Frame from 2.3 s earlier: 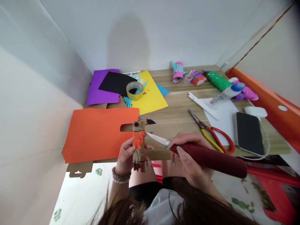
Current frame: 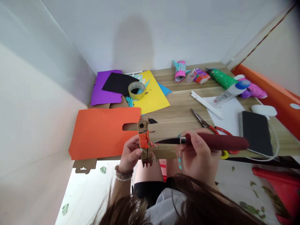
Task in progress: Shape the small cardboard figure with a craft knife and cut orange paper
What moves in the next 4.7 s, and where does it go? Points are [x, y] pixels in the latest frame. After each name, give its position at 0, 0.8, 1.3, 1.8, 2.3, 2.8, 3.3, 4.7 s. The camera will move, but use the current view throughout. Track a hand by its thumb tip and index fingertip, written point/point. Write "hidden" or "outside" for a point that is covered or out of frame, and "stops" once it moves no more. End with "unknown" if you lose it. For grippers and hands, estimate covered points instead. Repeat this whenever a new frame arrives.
craft knife with dark red handle: hidden [195, 137] [196, 137] [213, 149] [204, 148] [204, 147] [205, 146] hidden

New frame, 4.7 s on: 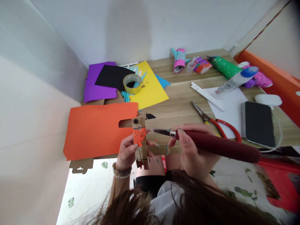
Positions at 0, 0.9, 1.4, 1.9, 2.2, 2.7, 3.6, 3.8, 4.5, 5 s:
small cardboard figure with orange paper: [140, 141] [139, 141] [139, 140] [138, 140] [138, 139] [138, 140] [141, 141] [139, 140] [134, 139] [134, 138]
craft knife with dark red handle: hidden [189, 147] [226, 138] [210, 151] [203, 145] [204, 147] [213, 148] [210, 147] [175, 148] [206, 137]
left hand: [136, 145]/[147, 138] [135, 145]/[146, 136] [135, 144]/[146, 133] [134, 143]/[144, 134] [134, 143]/[144, 134] [133, 143]/[144, 135] [137, 145]/[147, 136] [135, 143]/[145, 134] [131, 142]/[141, 133] [130, 139]/[139, 133]

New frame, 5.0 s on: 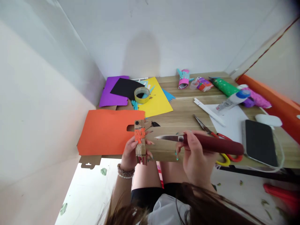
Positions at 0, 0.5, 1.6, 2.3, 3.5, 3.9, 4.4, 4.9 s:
craft knife with dark red handle: [202, 142] [180, 146] [189, 136] [185, 143] [183, 143] [189, 143] [198, 147] [205, 144]
right hand: [186, 131]/[184, 135] [166, 139]/[166, 141] [186, 126]/[180, 134] [171, 134]/[173, 136] [168, 132]/[171, 137] [175, 133]/[176, 138] [184, 138]/[188, 138] [190, 134]/[195, 137]

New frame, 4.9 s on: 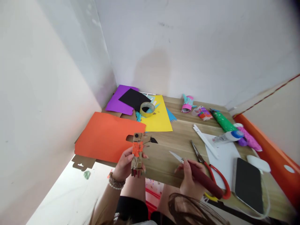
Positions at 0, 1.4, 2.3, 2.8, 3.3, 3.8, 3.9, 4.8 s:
small cardboard figure with orange paper: [137, 153] [147, 153] [136, 152] [153, 154] [155, 148] stops
craft knife with dark red handle: [197, 173] [185, 182] [191, 175] [187, 166] [192, 179] [186, 181] stops
left hand: [131, 155]/[141, 152] [146, 160]/[149, 150] [134, 157]/[140, 148] [152, 155]/[156, 156] [155, 152]/[156, 147] stops
right hand: [184, 159]/[188, 162] [168, 168]/[172, 169] [178, 161]/[181, 163] [179, 156]/[181, 152] [186, 177]/[183, 167] [177, 178]/[177, 169] [176, 177]/[176, 169] [179, 176]/[179, 168]

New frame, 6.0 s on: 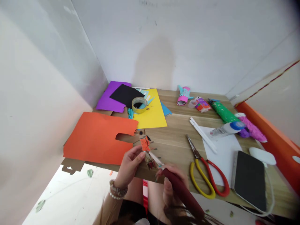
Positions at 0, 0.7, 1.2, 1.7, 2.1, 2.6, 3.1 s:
small cardboard figure with orange paper: [146, 148] [145, 148] [133, 158] [154, 143] [157, 125] stops
craft knife with dark red handle: [176, 183] [189, 177] [188, 166] [211, 172] [207, 151] [187, 138] [202, 134]
left hand: [145, 153]/[149, 147] [143, 153]/[147, 149] [130, 162]/[137, 160] [159, 150]/[160, 144] [163, 132]/[162, 131] [168, 136]/[152, 124] [162, 134]/[150, 122]
right hand: [166, 179]/[166, 170] [182, 170]/[182, 163] [183, 160]/[181, 151] [205, 166]/[198, 161] [212, 149]/[198, 142] [193, 134]/[182, 134] [189, 144]/[186, 139]

